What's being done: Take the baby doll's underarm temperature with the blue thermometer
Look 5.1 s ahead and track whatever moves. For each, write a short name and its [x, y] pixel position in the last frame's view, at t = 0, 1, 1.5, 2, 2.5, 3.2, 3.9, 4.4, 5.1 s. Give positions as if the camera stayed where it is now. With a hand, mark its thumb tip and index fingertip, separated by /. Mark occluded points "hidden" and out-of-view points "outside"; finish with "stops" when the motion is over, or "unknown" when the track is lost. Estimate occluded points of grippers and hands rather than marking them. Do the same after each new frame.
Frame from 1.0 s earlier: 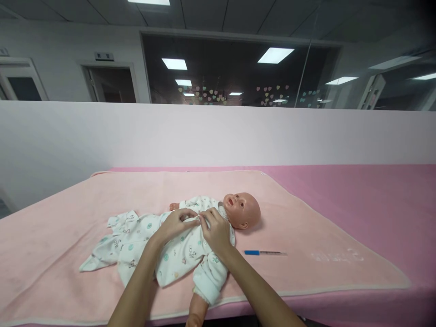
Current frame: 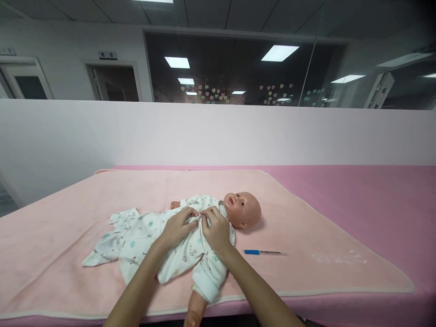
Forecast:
left hand: [196, 222]/[198, 219] [184, 222]/[188, 217] [178, 223]/[185, 221] [184, 229]/[187, 228] [183, 238]/[185, 229] [176, 240]/[181, 235] [180, 235]/[183, 229] [182, 231]/[183, 227] [163, 228]/[160, 228]
right hand: [206, 216]/[200, 216] [209, 214]/[203, 213] [188, 230]/[185, 224] [190, 228]/[190, 230] [191, 233]/[189, 233] [189, 230]/[190, 232] [191, 226]/[191, 228] stops

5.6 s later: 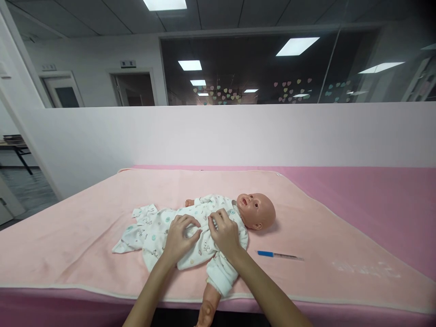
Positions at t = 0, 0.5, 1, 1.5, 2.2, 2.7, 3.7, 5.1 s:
blue-capped thermometer: [279, 255] [279, 255] [272, 248] [233, 191] [217, 197] [220, 194] [240, 168] [272, 248]
left hand: [199, 230]/[200, 229] [193, 229]/[194, 229] [182, 223]/[184, 221] [183, 222]/[185, 220] [183, 223]/[187, 223] [184, 224]/[187, 224] [183, 225]/[188, 224] [179, 217]/[175, 212]
right hand: [211, 218]/[210, 220] [264, 232]/[260, 229] [288, 245]/[289, 260] [241, 184]/[258, 196] [231, 181]/[244, 195] [230, 178]/[244, 189] [228, 174]/[238, 188] [282, 231]/[289, 252]

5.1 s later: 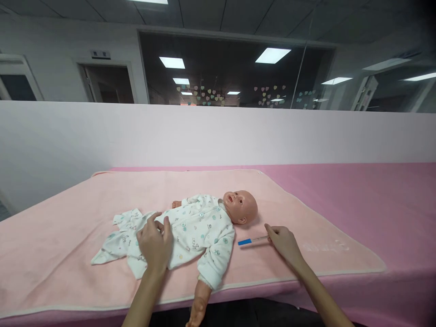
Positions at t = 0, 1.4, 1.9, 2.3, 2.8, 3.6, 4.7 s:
left hand: [166, 220]/[162, 215] [212, 209]/[215, 207] [213, 209]/[215, 207] [209, 207]/[211, 205] [209, 207]/[211, 205] [213, 214]/[214, 217] [202, 223]/[204, 214]
right hand: [263, 224]/[270, 242] [218, 211]/[215, 199] [217, 211]/[215, 200] [216, 209]/[213, 204] [216, 212]/[212, 207] [219, 212]/[218, 203] [222, 210]/[221, 206]

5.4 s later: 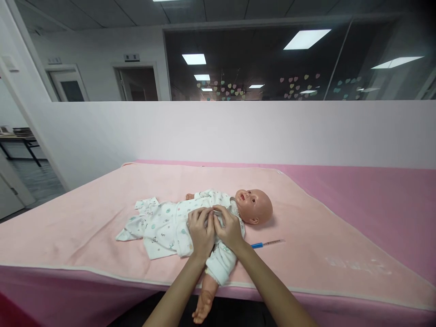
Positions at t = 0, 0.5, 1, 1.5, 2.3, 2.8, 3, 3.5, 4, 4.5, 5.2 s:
left hand: [211, 214]/[214, 211] [211, 214]/[214, 213] [207, 212]/[212, 211] [211, 215]/[215, 211] [206, 220]/[207, 214] [196, 221]/[197, 218] [194, 221]/[197, 219] [191, 219]/[195, 218] [193, 221]/[197, 218] stops
right hand: [217, 216]/[212, 208] [216, 216]/[211, 210] [214, 215]/[209, 212] [217, 213]/[213, 214] [215, 212]/[214, 216] [213, 217]/[206, 206] [200, 219]/[194, 210] [198, 222]/[191, 216] [200, 220]/[196, 220] [203, 219]/[200, 219] [201, 222]/[198, 220]

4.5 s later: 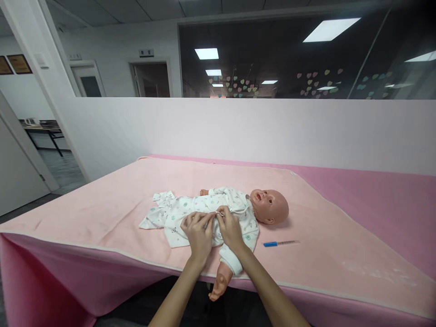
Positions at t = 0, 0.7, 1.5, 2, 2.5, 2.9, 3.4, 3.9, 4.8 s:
blue-capped thermometer: [281, 243] [281, 243] [281, 243] [280, 242] [282, 229] [235, 190] [236, 182] hidden hidden
left hand: [213, 217]/[216, 214] [212, 217]/[215, 213] [202, 213]/[203, 211] [238, 208]/[240, 204] unknown
right hand: [219, 213]/[216, 213] [218, 216]/[214, 214] [240, 215]/[232, 209] [295, 240]/[289, 237] [299, 231]/[297, 236] [245, 190]/[246, 181] [235, 184]/[235, 188] [255, 195]/[249, 194] [275, 187]/[261, 193]

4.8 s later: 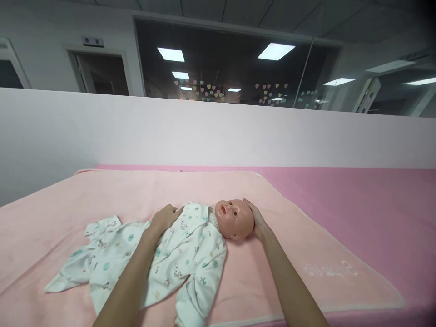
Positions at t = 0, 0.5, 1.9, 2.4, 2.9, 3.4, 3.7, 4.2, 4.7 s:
left hand: [185, 208]/[178, 222] [186, 208]/[179, 221] [169, 214]/[173, 216] [172, 215]/[176, 201] [173, 208]/[176, 209] [170, 206]/[171, 205] [174, 209]/[171, 203] [176, 210]/[174, 208] unknown
right hand: [241, 199]/[228, 208] [246, 200]/[237, 203] [242, 199]/[239, 202] [245, 201]/[243, 202] [243, 201]/[241, 202] [246, 202]/[244, 201] [254, 201]/[251, 199] [242, 200]/[238, 203] [256, 195]/[248, 193]

